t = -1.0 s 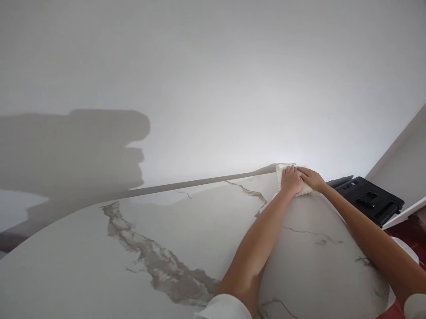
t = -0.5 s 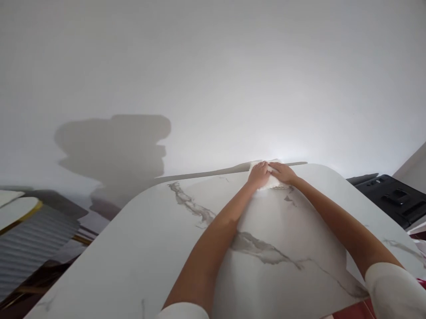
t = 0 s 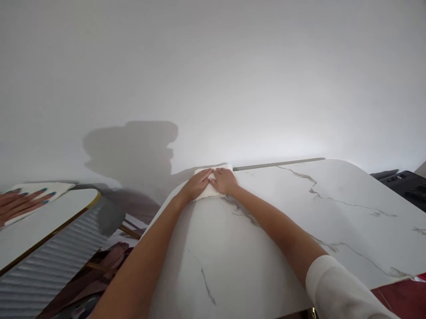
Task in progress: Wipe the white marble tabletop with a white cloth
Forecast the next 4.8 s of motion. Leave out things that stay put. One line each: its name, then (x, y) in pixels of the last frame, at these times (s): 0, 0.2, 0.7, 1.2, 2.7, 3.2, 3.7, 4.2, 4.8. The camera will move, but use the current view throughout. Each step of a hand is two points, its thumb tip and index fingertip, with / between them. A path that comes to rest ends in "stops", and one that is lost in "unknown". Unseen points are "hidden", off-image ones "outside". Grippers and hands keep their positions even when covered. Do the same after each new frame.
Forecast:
white cleaning cloth: (212, 182) (191, 192) (144, 274) (192, 293) (233, 199) (212, 281) (248, 226) (234, 186) (252, 181)
left hand: (209, 178)/(213, 170) (186, 189)/(193, 179) (134, 275)/(146, 238) (187, 277)/(195, 245) (230, 195)/(235, 185) (206, 272)/(212, 241) (246, 220)/(247, 203) (232, 181)/(234, 173) (249, 177)/(252, 169)
right hand: (210, 179)/(212, 172) (187, 191)/(192, 181) (135, 275)/(144, 247) (193, 293)/(194, 259) (232, 197)/(234, 186) (213, 280)/(211, 247) (251, 222)/(245, 208) (236, 182)/(233, 175) (253, 179)/(252, 170)

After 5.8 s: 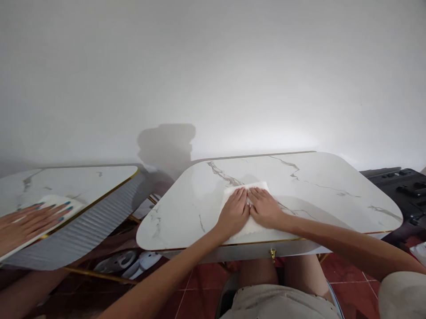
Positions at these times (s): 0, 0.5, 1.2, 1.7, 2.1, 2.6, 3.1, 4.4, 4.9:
white cleaning cloth: (248, 210) (245, 169) (259, 164) (252, 192) (262, 224) (270, 180) (262, 161) (281, 216) (298, 183)
left hand: (247, 204)/(249, 190) (243, 166)/(246, 160) (257, 161)/(259, 155) (251, 188)/(253, 178) (259, 218)/(262, 200) (269, 176)/(268, 168) (262, 157)/(264, 155) (278, 212)/(280, 194) (298, 177)/(299, 171)
right hand: (251, 205)/(246, 193) (246, 167)/(244, 162) (259, 161)/(260, 155) (253, 189)/(254, 179) (267, 220)/(261, 204) (272, 177)/(267, 168) (266, 158)/(262, 153) (285, 213)/(280, 197) (302, 180)/(296, 171)

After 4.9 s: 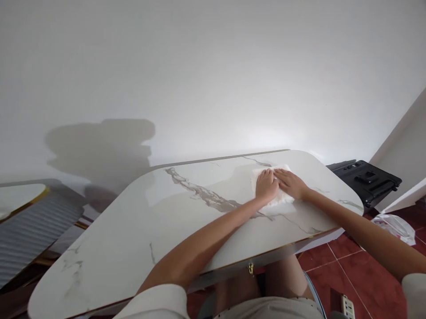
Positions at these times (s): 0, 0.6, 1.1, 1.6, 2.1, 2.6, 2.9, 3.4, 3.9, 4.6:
white cleaning cloth: (274, 185) (258, 160) (278, 169) (281, 206) (309, 202) (275, 164) (273, 157) (294, 169) (322, 206) (311, 169)
left hand: (273, 179)/(275, 172) (259, 155)/(262, 155) (279, 165)/(280, 159) (281, 202)/(281, 186) (307, 195)/(303, 182) (275, 159)/(278, 157) (275, 153)/(276, 151) (296, 165)/(297, 158) (325, 203)/(319, 187) (313, 162)/(311, 157)
right hand: (278, 182)/(272, 173) (260, 157)/(256, 152) (281, 167)/(278, 160) (285, 205)/(280, 189) (311, 199)/(301, 184) (277, 160)/(273, 155) (277, 154)/(272, 149) (298, 165)/(294, 158) (325, 203)/(316, 190) (313, 164)/(308, 158)

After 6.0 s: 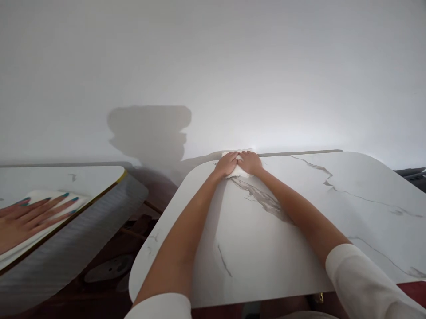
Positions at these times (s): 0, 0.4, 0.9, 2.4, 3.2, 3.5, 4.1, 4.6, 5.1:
white cleaning cloth: (238, 164) (204, 172) (165, 239) (239, 163) (245, 225) (270, 258) (265, 176) (260, 160) (282, 166)
left hand: (235, 159)/(241, 154) (201, 168)/(206, 161) (160, 239)/(171, 214) (236, 157)/(241, 154) (243, 213)/(245, 197) (265, 240)/(264, 215) (260, 168)/(262, 160) (258, 154)/(260, 154) (281, 159)/(283, 159)
right hand: (238, 160)/(237, 156) (202, 170)/(207, 161) (162, 241)/(170, 216) (240, 159)/(240, 153) (246, 227)/(249, 203) (274, 258)/(270, 226) (267, 172)/(265, 165) (262, 156)/(260, 155) (285, 162)/(282, 156)

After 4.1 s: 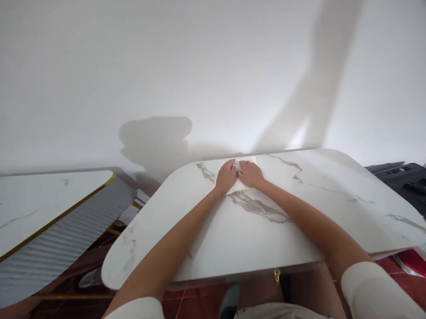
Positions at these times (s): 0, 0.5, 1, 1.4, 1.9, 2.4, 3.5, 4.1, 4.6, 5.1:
white cleaning cloth: (239, 174) (238, 160) (257, 164) (254, 194) (277, 244) (282, 196) (274, 162) (276, 211) (310, 231) (277, 173)
left hand: (233, 166)/(237, 159) (235, 154)/(239, 154) (254, 157)/(258, 157) (251, 185)/(256, 177) (272, 231)/(268, 201) (277, 187)/(275, 172) (273, 156)/(276, 157) (273, 204)/(275, 188) (306, 222)/(303, 199) (274, 168)/(278, 163)
right hand: (239, 169)/(239, 163) (239, 155)/(238, 155) (258, 160)/(257, 154) (256, 191)/(257, 178) (282, 237)/(276, 216) (285, 191)/(280, 182) (276, 160)/(273, 155) (279, 208)/(276, 192) (314, 227)/(303, 205) (279, 170)/(275, 162)

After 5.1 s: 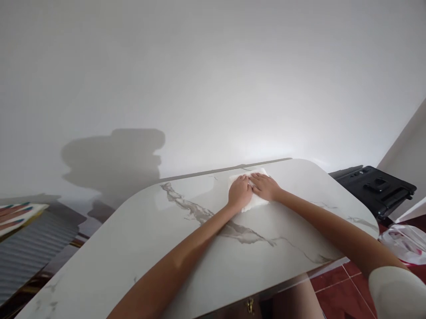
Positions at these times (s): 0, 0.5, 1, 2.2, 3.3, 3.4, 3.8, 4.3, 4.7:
white cleaning cloth: (250, 189) (256, 169) (271, 193) (275, 177) (311, 207) (318, 220) (342, 208) (314, 175) (287, 167)
left hand: (247, 184)/(251, 177) (256, 165)/(259, 165) (269, 189)/(270, 179) (272, 171)/(277, 165) (312, 202)/(311, 188) (321, 213)/(319, 196) (344, 202)/(339, 188) (318, 171)/(313, 162) (290, 163)/(287, 156)
right hand: (252, 186)/(248, 177) (260, 167)/(256, 161) (273, 190)/(269, 180) (280, 176)/(274, 167) (319, 208)/(309, 191) (329, 218)/(317, 199) (349, 206)/(335, 190) (321, 173)/(312, 165) (294, 164)/(288, 157)

